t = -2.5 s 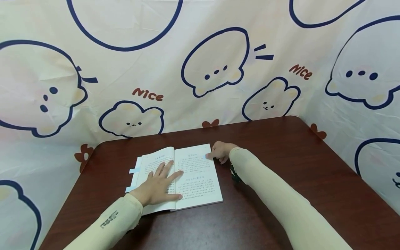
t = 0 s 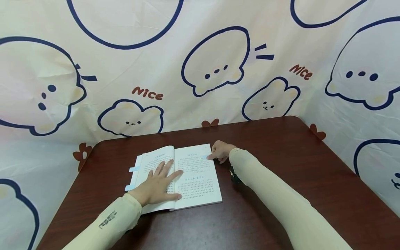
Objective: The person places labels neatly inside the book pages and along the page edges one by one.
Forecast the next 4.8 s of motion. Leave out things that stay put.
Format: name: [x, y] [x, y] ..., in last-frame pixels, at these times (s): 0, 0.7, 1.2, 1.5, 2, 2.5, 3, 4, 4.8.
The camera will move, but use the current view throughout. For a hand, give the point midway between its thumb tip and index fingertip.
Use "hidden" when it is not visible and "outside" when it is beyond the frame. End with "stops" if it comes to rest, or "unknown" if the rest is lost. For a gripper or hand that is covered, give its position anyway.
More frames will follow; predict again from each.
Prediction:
right hand: [208, 157] [207, 158] [208, 154] [218, 150] [229, 160] [238, 167] [243, 170] stops

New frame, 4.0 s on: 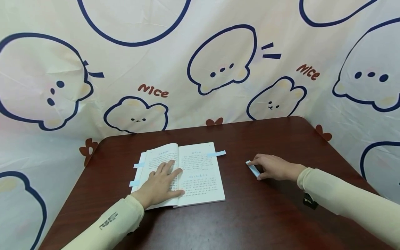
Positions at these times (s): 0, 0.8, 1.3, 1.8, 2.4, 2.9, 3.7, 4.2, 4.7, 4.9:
light blue sticky label pad: [253, 169] [255, 170] [256, 171] [256, 175] [256, 173] [256, 173] [257, 172] [258, 170] [262, 169] [262, 170]
right hand: [248, 171] [250, 171] [249, 169] [246, 165] [245, 166] [246, 165] [248, 163] [247, 161] [249, 163] [250, 162]

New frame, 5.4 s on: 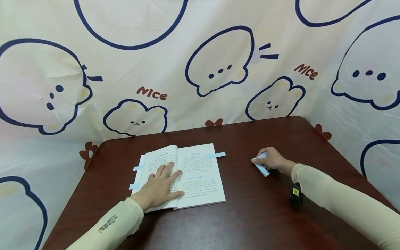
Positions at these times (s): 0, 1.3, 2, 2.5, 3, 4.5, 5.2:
light blue sticky label: [261, 157] hidden [256, 163] [258, 161] [259, 159] [260, 151] [252, 153]
right hand: [250, 161] [248, 163] [249, 164] [251, 164] [250, 162] [252, 153] [246, 156]

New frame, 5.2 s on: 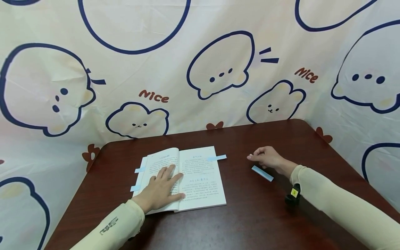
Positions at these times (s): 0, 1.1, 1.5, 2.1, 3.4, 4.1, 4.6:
light blue sticky label: [252, 156] [247, 160] [239, 164] [224, 168] [216, 172] stops
right hand: [247, 158] [243, 158] [236, 164] [222, 169] [214, 172] stops

